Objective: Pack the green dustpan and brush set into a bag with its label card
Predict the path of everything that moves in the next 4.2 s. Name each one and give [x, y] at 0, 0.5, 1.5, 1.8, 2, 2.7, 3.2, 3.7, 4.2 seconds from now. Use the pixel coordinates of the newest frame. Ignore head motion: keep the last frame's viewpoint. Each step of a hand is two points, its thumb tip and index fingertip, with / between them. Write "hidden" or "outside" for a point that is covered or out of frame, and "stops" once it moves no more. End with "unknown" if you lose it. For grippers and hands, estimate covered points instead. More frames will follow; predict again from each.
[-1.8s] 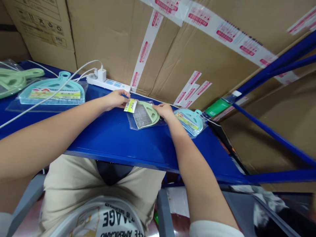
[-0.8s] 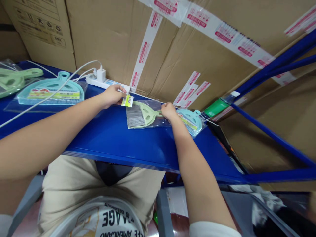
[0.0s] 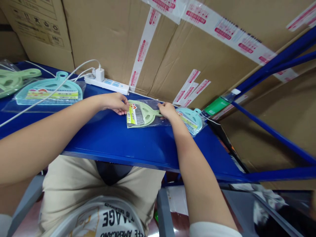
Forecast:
yellow-green label card: [132, 114] [134, 114] [138, 113] [139, 113] [139, 114] [139, 112] [139, 114] stops
left hand: [129, 114]/[129, 110] [130, 111]/[130, 107] [131, 110]/[134, 110] [133, 112]/[135, 112] [134, 112]/[137, 107] [136, 113]/[136, 103] [135, 113]/[138, 105] stops

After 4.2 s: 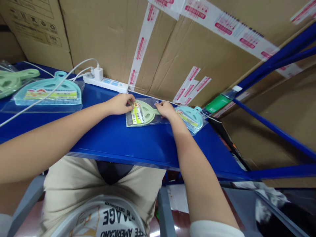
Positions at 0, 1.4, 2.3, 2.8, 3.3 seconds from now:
green dustpan and brush set in clear bag: [145, 113] [145, 113] [145, 113] [147, 113] [149, 107]
yellow-green label card: [137, 114] [139, 115] [139, 113] [142, 114] [144, 107]
left hand: [132, 108]/[135, 104] [136, 109]/[138, 100] [128, 109]/[130, 102] [127, 108]/[127, 103] [130, 101]/[131, 102]
right hand: [154, 105]/[154, 111] [154, 105]/[154, 110] [164, 111]/[164, 111] [165, 116]/[160, 112] [167, 114]/[159, 105]

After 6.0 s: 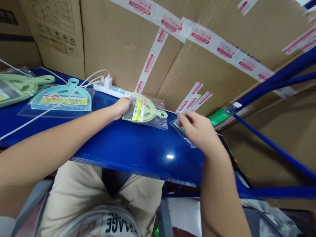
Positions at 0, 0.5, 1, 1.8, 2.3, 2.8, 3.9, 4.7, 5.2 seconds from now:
green dustpan and brush set in clear bag: [144, 110] [144, 112] [145, 111] [151, 110] [150, 111] [151, 110] [162, 121] [191, 132] [188, 132]
yellow-green label card: [139, 109] [139, 112] [140, 110] [146, 109] [145, 110] [148, 110] [161, 121] [191, 133] [189, 132]
right hand: [175, 117]/[176, 126] [159, 115]/[160, 115] [161, 117]/[164, 116] [167, 115]/[168, 113] [165, 115]/[166, 114] [168, 114]/[168, 113] [179, 118]/[178, 116] [201, 122]/[202, 119] [192, 111]/[193, 110]

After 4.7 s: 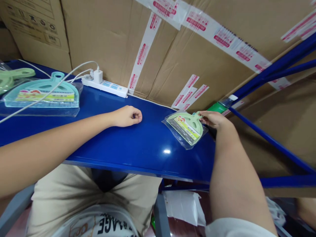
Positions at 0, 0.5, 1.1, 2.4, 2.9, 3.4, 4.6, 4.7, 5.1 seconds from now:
blue dustpan and brush set in clear bag: [43, 93] [43, 93] [43, 93] hidden hidden [111, 49] [138, 101] [137, 101] [132, 93]
left hand: [139, 122]/[139, 124] [140, 118]/[140, 120] [92, 52]/[90, 50] unknown
right hand: [197, 116]/[197, 113] [187, 105]/[188, 104] [137, 114]/[135, 109] [138, 114]/[134, 116] [138, 115]/[134, 117] [142, 99]/[142, 99] [158, 104]/[158, 103] [156, 101]/[156, 102] [144, 105]/[147, 107]

